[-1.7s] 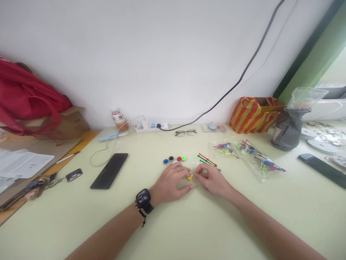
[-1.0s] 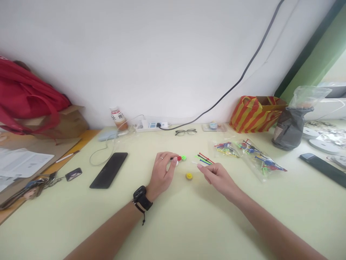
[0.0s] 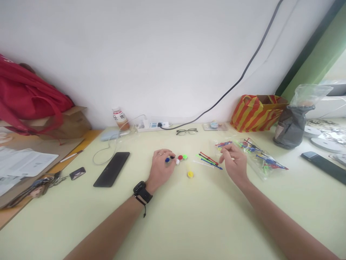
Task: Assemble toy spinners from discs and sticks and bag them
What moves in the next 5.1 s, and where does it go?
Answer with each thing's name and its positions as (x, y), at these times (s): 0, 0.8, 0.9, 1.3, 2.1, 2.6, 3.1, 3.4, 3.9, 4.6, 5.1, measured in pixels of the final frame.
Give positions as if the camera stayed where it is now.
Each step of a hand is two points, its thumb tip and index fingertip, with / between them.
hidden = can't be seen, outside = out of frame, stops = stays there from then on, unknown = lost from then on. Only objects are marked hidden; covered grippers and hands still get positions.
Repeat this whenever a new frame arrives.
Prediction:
yellow spinner: (191, 174) (191, 174) (191, 174) (192, 173) (190, 158) stops
white disc: (177, 162) hidden hidden hidden hidden hidden (183, 184) (191, 177) stops
white stick: (203, 164) (203, 164) (203, 164) (203, 164) (203, 164) (203, 164) (208, 166) (208, 166) (201, 161) (192, 167) (191, 175)
left hand: (175, 158)/(176, 157) (175, 171)/(169, 178) (176, 171)/(169, 179) (191, 185)/(195, 182) (188, 174)/(180, 173) (196, 187)/(197, 171) (184, 186)/(190, 177) (189, 182)/(194, 174) (189, 180)/(192, 178) (189, 173)/(189, 163) (186, 174)/(186, 178)
right hand: (220, 152)/(220, 160) (214, 161)/(208, 157) (214, 163)/(205, 155) (214, 158)/(208, 150) (226, 156)/(219, 142) (219, 160)/(211, 156) (223, 169)/(218, 170) (218, 164)/(213, 165) (209, 164)/(207, 166) (198, 167)/(194, 167) (197, 175)/(196, 172)

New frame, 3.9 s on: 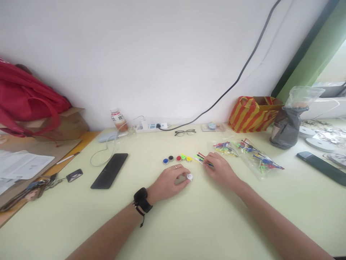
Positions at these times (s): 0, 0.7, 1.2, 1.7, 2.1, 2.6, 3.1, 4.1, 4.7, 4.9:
white stick: (199, 162) (191, 167) (190, 175) (188, 174) (191, 174) (188, 175) (188, 176) (190, 179) stops
red disc: (178, 158) (178, 158) (178, 158) (178, 158) (178, 158) (178, 158) (177, 160) (175, 163) (168, 157) hidden
red stick: (203, 155) (203, 155) (203, 155) (203, 155) (203, 155) (203, 155) (203, 155) (208, 158) (209, 154) (209, 172)
left hand: (188, 181)/(191, 178) (188, 174)/(188, 164) (185, 175)/(184, 179) (185, 178)/(190, 176) (188, 182)/(191, 180) (189, 184)/(192, 177) (179, 171)/(185, 163) (176, 164)/(177, 164) (170, 157)/(172, 155) (166, 154)/(169, 153)
right hand: (207, 165)/(205, 167) (196, 168)/(192, 168) (196, 176)/(195, 173) (194, 177)/(194, 174) (195, 175)/(195, 176) (197, 173)/(195, 168) (198, 164)/(215, 182) (211, 160)/(208, 160) (216, 155)/(216, 158) (215, 168)/(215, 170)

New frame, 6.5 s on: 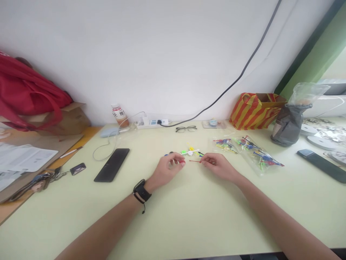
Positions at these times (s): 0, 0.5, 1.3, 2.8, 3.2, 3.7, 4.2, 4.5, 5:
red disc: (182, 163) (188, 170) (189, 170) (190, 173) (192, 171) (190, 157) stops
red stick: (196, 161) (194, 162) (193, 168) (194, 176) (194, 169) (191, 170) stops
left hand: (183, 163)/(185, 162) (185, 164)/(185, 164) (188, 174)/(191, 171) (189, 176)/(192, 177) (190, 178)/(193, 177) (188, 168)/(189, 166) (179, 156)/(182, 157) (178, 158)/(181, 156) (177, 159)/(181, 153)
right hand: (203, 163)/(201, 165) (201, 162)/(199, 163) (195, 171)/(190, 173) (193, 173)/(187, 167) (197, 171)/(197, 173) (197, 167)/(195, 164) (204, 155)/(213, 173) (199, 164)/(199, 166) (198, 168)/(193, 166)

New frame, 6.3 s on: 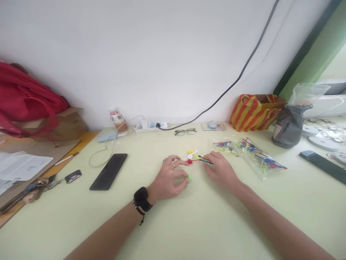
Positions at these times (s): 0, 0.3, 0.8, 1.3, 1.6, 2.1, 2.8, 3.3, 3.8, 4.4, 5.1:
green stick: (202, 158) (205, 158) (212, 158) (196, 174) (192, 176) (191, 176) (194, 177) (192, 177) stops
black stick: (206, 160) (206, 160) (206, 160) (206, 160) (206, 160) (206, 160) (206, 160) (206, 160) (206, 160) (208, 160) (214, 160)
left hand: (186, 178)/(189, 181) (189, 181)/(194, 176) (190, 181)/(194, 175) (190, 177)/(190, 166) (190, 180)/(192, 179) (191, 180)/(192, 179) (192, 182)/(191, 182) (177, 161)/(182, 162) (171, 162)/(174, 156) (172, 161)/(173, 157) (171, 159)/(171, 155)
right hand: (206, 164)/(201, 162) (208, 160)/(204, 159) (212, 157)/(211, 159) (198, 172)/(196, 174) (196, 178)/(192, 181) (197, 178)/(191, 182) (197, 178)/(192, 176) (201, 165)/(211, 177) (197, 178)/(203, 187) (214, 161)/(209, 160) (216, 161)/(212, 159)

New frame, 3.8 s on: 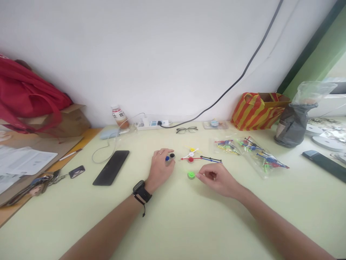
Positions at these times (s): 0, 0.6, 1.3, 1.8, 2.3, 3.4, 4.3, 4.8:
green disc: (191, 175) (191, 175) (191, 175) (191, 175) (191, 175) (189, 158) stops
green stick: (191, 174) (191, 174) (191, 174) (191, 174) (191, 174) (189, 160) (189, 157) (189, 157)
black disc: (172, 155) (171, 156) (170, 154) (169, 152) (167, 153) (173, 155) (191, 175) (193, 175)
black stick: (210, 158) (208, 158) (214, 158) (219, 156) (211, 165) (197, 162) (189, 179) (191, 178)
left hand: (171, 160)/(175, 153) (172, 158)/(174, 155) (171, 157)/(172, 153) (172, 154)/(170, 151) (171, 153)/(168, 150) (179, 157)/(177, 154) (195, 192)/(199, 174) (192, 191)/(201, 172)
right hand: (197, 176)/(204, 184) (215, 159)/(210, 158) (217, 159)/(213, 157) (218, 157)/(216, 158) (215, 157)/(214, 155) (204, 164)/(207, 165) (198, 168)/(198, 170) (197, 169)/(198, 170)

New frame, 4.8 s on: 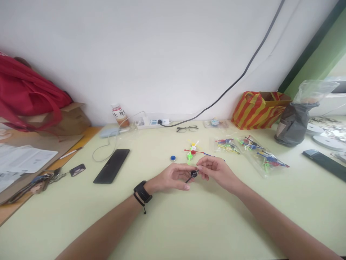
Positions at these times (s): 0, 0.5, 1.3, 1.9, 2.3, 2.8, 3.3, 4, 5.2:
black disc: (194, 173) (193, 176) (190, 168) (192, 171) (191, 165) (190, 163) (192, 164) (190, 164) (195, 168)
black stick: (192, 176) (191, 181) (186, 170) (194, 172) (192, 168) (192, 167) (193, 167) (192, 169) (196, 168)
left hand: (193, 189)/(202, 171) (196, 182)/(201, 176) (193, 174)/(191, 170) (196, 176)/(193, 173) (191, 169)/(191, 163) (190, 167)/(190, 161) (192, 170)/(191, 164) (190, 168)/(189, 163) (177, 160)/(175, 159)
right hand: (197, 167)/(199, 168) (197, 169)/(197, 168) (196, 167)/(194, 165) (199, 164)/(198, 163) (202, 163)/(198, 159) (199, 166)/(208, 178) (195, 171)/(194, 164) (200, 164)/(211, 177) (211, 159)/(209, 158)

